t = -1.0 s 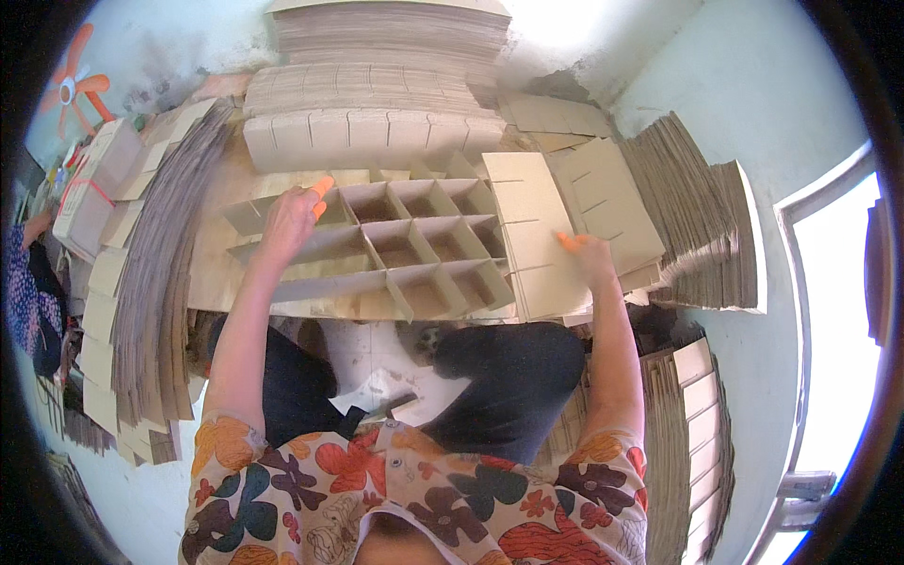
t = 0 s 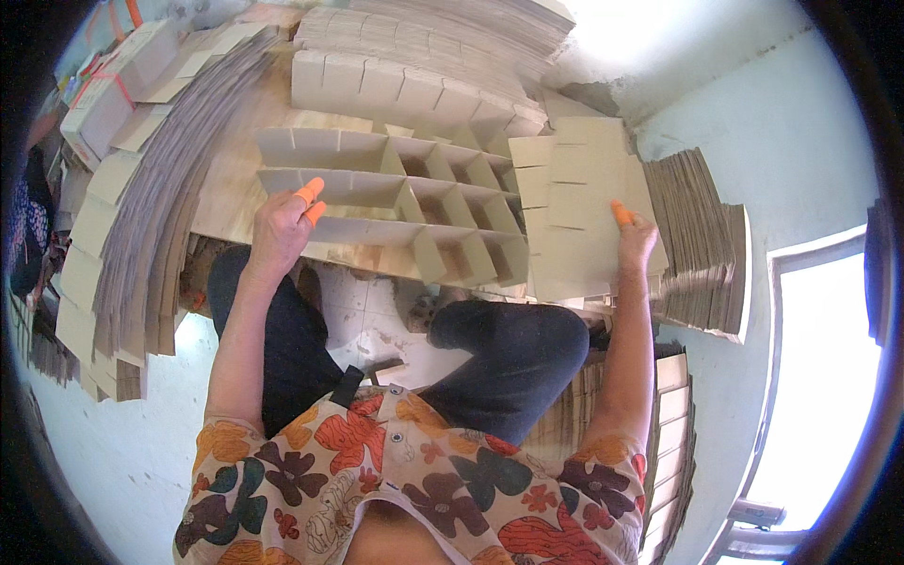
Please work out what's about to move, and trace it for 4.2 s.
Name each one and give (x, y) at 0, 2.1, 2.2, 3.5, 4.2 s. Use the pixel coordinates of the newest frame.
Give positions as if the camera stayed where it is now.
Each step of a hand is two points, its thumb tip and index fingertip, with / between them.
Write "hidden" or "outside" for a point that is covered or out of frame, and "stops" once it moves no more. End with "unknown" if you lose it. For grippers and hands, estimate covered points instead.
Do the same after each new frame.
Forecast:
short slotted cardboard sheet: (586, 209) (356, 176) stops
short slotted cardboard sheet: (534, 205) (554, 219) (556, 219) (338, 149) (333, 163)
left hand: (318, 209)/(318, 182) (350, 227)/(349, 199) (349, 227)/(348, 198) (305, 216)/(304, 213) (307, 216)/(305, 211)
right hand: (618, 206)/(617, 217) (557, 207)/(592, 192) (560, 220)/(595, 206) (357, 163)/(370, 128) (345, 166)/(342, 149)

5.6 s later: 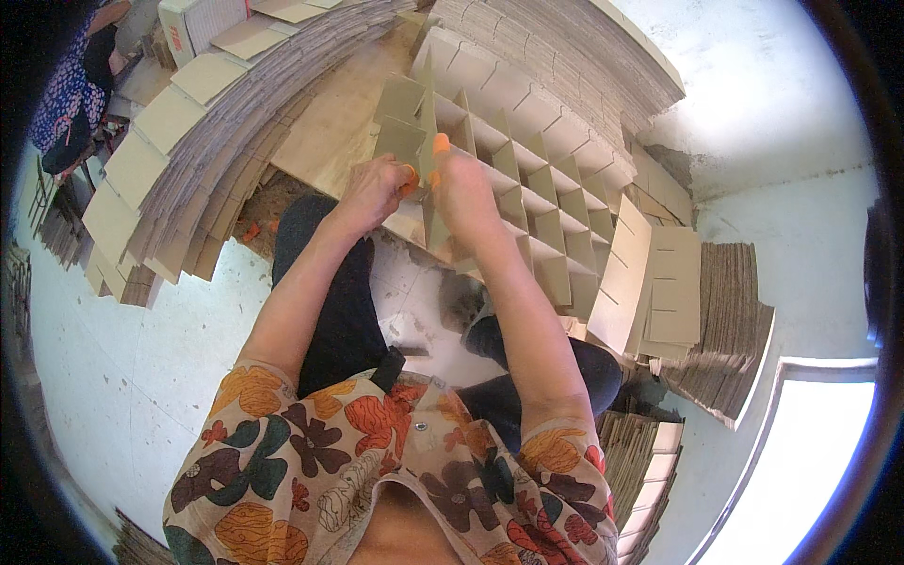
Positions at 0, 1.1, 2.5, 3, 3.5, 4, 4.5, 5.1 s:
cardboard divider grid: (497, 198) (486, 184) (497, 187) (495, 195) (559, 120) (223, 35) (273, 44) hidden
short slotted cardboard sheet: (620, 274) (620, 274) (624, 256) (611, 265) (638, 262) (664, 272) (664, 233) (657, 189)
left hand: (401, 188)/(406, 183) (392, 99)/(396, 87) (488, 189)/(503, 168) (474, 178)/(494, 176) (371, 114)/(411, 85) (200, 62)/(209, 32) (321, 61)/(312, 51) (578, 151)/(589, 139)
right hand: (442, 173)/(445, 173) (439, 213)/(439, 209) (603, 240)/(627, 228) (633, 284)/(640, 285) (665, 288)/(669, 301) (674, 290)/(671, 299) (673, 264)/(682, 262) (646, 224)/(669, 220)

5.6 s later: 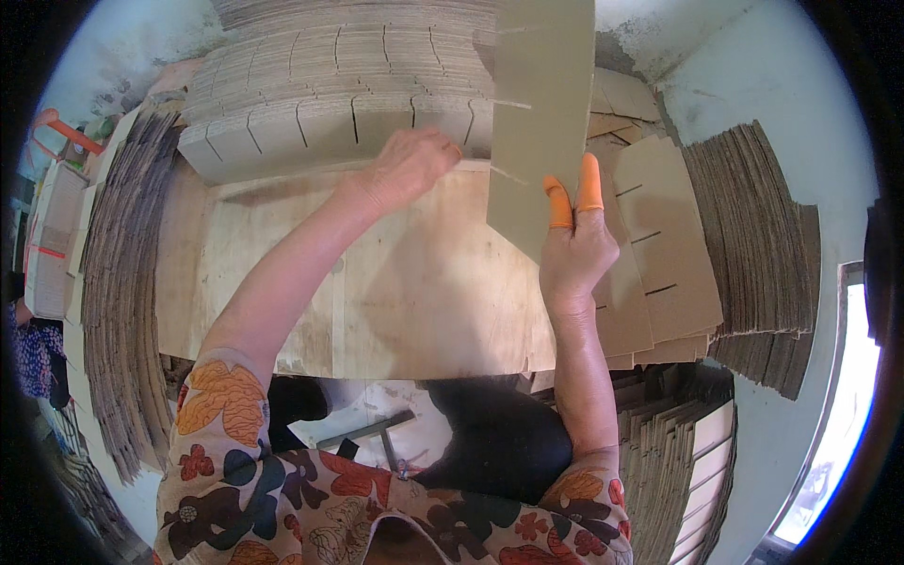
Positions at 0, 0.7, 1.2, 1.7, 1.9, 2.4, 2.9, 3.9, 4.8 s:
short slotted cardboard sheet: (540, 127) (502, 120) (514, 133) (522, 117) (515, 119) (516, 133) (512, 140) (511, 174) (517, 282)
long slotted cardboard strip: (339, 164) (353, 219) (373, 240) (421, 252) (421, 256) (405, 268) (418, 287) (409, 311) (404, 332)
long slotted cardboard strip: hidden (340, 138) (340, 138) (338, 139) (341, 142) (374, 190) (421, 220) (414, 245) (389, 294)
long slotted cardboard strip: hidden hidden hidden hidden hidden (340, 133) (334, 138) (372, 147) (340, 244)
left hand: (435, 163)/(442, 159) (454, 218)/(462, 207) (482, 252)/(484, 237) (430, 121)/(434, 107) (427, 127)/(435, 119) (468, 174)/(473, 169) (431, 122)/(431, 98) (453, 144)/(460, 141) (362, 321)/(357, 286)
right hand: (558, 190)/(591, 159) (530, 236)/(561, 168) (518, 244)/(540, 184) (520, 245)/(557, 185) (517, 246)/(554, 186) (515, 252)/(541, 190) (522, 277)/(545, 220) (536, 303)/(540, 240) (611, 294)/(640, 267)

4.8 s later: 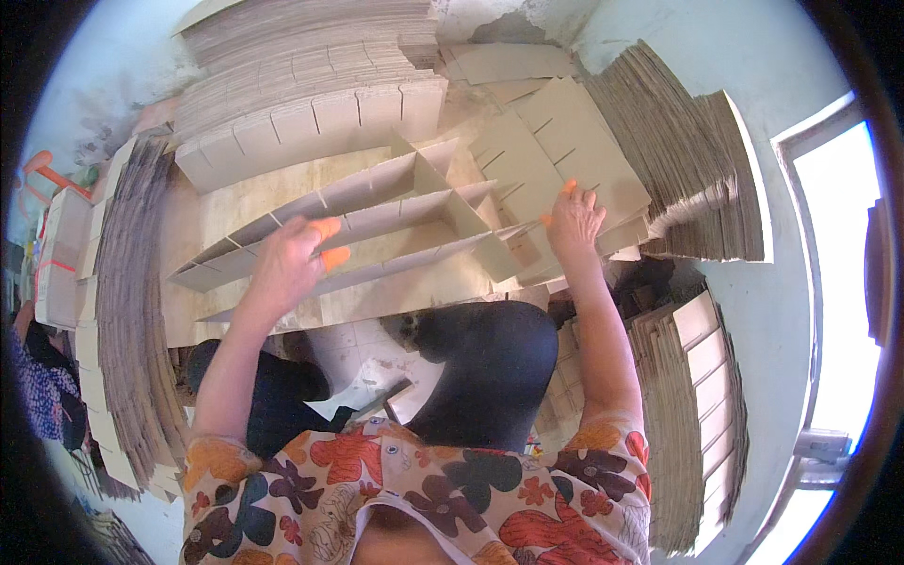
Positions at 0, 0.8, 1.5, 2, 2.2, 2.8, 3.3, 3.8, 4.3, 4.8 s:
long slotted cardboard strip: (374, 271) (365, 273) (358, 280) (364, 279) (364, 279) (364, 279) (364, 279) (364, 279) (364, 279) (345, 280)
long slotted cardboard strip: (353, 226) (320, 241) (320, 241) (332, 248) (329, 244) (340, 244) (340, 244) (346, 243) (339, 246) (270, 279)
long slotted cardboard strip: (332, 201) (332, 201) (332, 201) (332, 201) (332, 201) (302, 208) (316, 200) (297, 198) stops
short slotted cardboard sheet: (520, 177) (517, 181) (429, 168) (417, 198) (412, 194) (405, 205) (407, 221) (384, 219) stops
short slotted cardboard sheet: hidden hidden hidden hidden hidden hidden (576, 155) (574, 152) (592, 148) (466, 179)
left hand: (336, 252)/(328, 225) (337, 290)/(326, 265) (350, 277)/(347, 265) (341, 234)/(339, 228) (340, 230)/(337, 224) (330, 183)/(336, 181) (333, 182)/(333, 176) (321, 233)/(313, 204) (323, 238)/(315, 213) (324, 287)/(315, 266)
right hand: (550, 215)/(569, 185) (551, 205)/(562, 192) (477, 209)/(478, 149) (459, 227)/(451, 175) (455, 227)/(447, 176) (446, 236)/(428, 189) (419, 231)/(424, 212) (586, 184)/(627, 154) (620, 168)/(643, 154) (515, 195)/(531, 188)

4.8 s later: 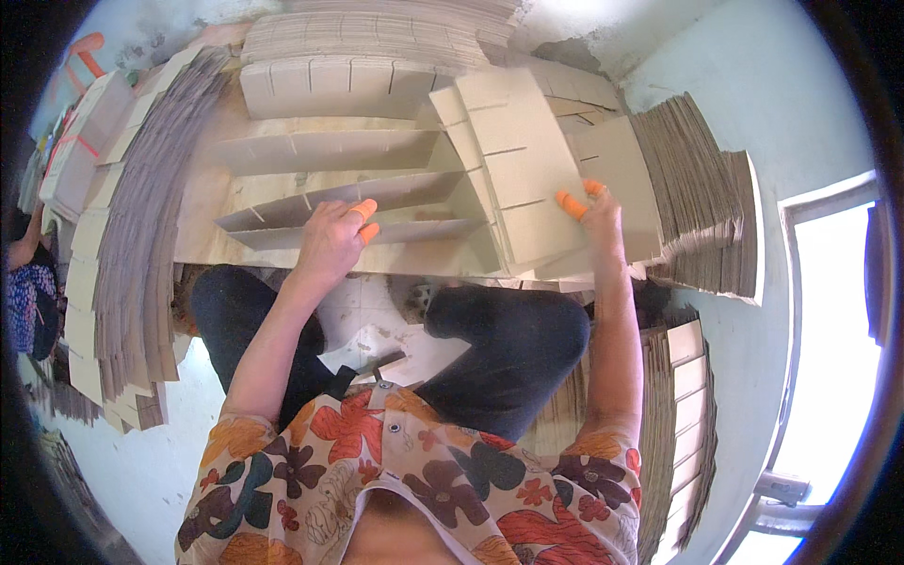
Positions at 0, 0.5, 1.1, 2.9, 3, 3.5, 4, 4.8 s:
long slotted cardboard strip: (381, 233) (377, 230) (374, 230) (360, 231) (359, 231) (360, 230) stops
short slotted cardboard sheet: (525, 167) (539, 172) (446, 159) (417, 191) stops
short slotted cardboard sheet: (506, 172) (493, 183) (493, 183) (515, 174) (514, 174) (549, 171) (425, 151) (374, 169)
left hand: (371, 229)/(370, 206) (370, 232)/(356, 202) (356, 230)/(347, 225) (329, 234)/(320, 225) (328, 235)/(318, 225) (328, 228)/(319, 220) (333, 228)/(324, 226) (334, 222)/(328, 218)
right hand: (562, 192)/(574, 190) (587, 196)/(588, 202) (500, 194)/(508, 165) (541, 198)/(565, 188) (541, 197)/(563, 189) (585, 182)/(585, 184) (466, 162)/(481, 123) (390, 163)/(385, 147)

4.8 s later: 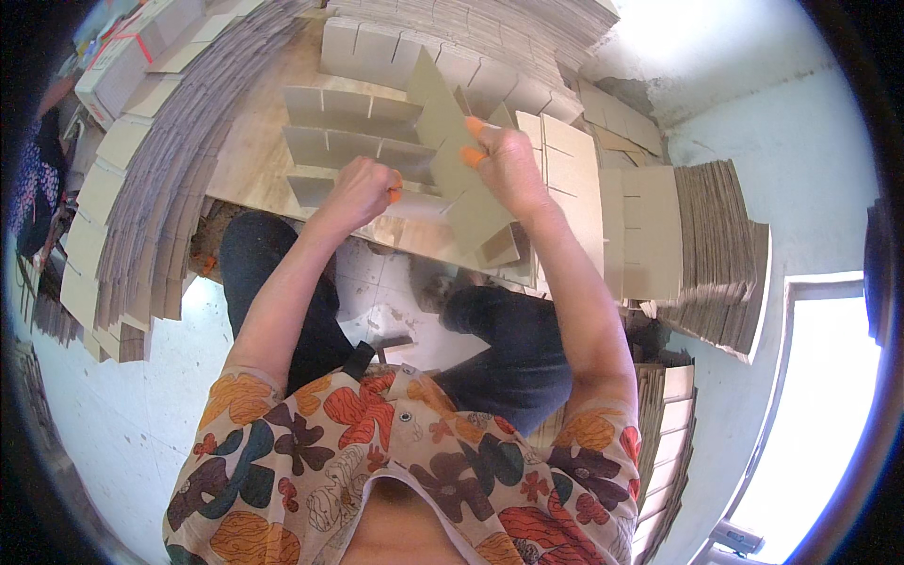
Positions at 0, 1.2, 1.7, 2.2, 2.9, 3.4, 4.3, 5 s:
long slotted cardboard strip: (412, 205) (410, 203) (410, 204) (405, 200) (398, 192) (393, 193) (401, 197) (401, 199)
short slotted cardboard sheet: (455, 155) (439, 172) (439, 172) (439, 172) (439, 172) (439, 172) (439, 172) hidden
short slotted cardboard sheet: (572, 191) (572, 191) (583, 208) (523, 151) (405, 130) (382, 162) (383, 166) hidden
short slotted cardboard sheet: hidden hidden (554, 198) (554, 198) (554, 198) (554, 198) (610, 213) (311, 117)
left hand: (393, 195)/(389, 190) (392, 193)/(384, 190) (391, 196)/(385, 187) (367, 193)/(366, 179) (365, 187)/(365, 181) (367, 184)/(365, 180) (353, 187)/(352, 170) (322, 180)/(323, 169)
right hand: (472, 154)/(471, 137) (479, 165)/(492, 155) (596, 227)/(604, 231) (553, 168)/(575, 137) (419, 135)/(431, 95) (396, 156)/(411, 151) (625, 227)/(634, 225) (377, 115)/(396, 66)

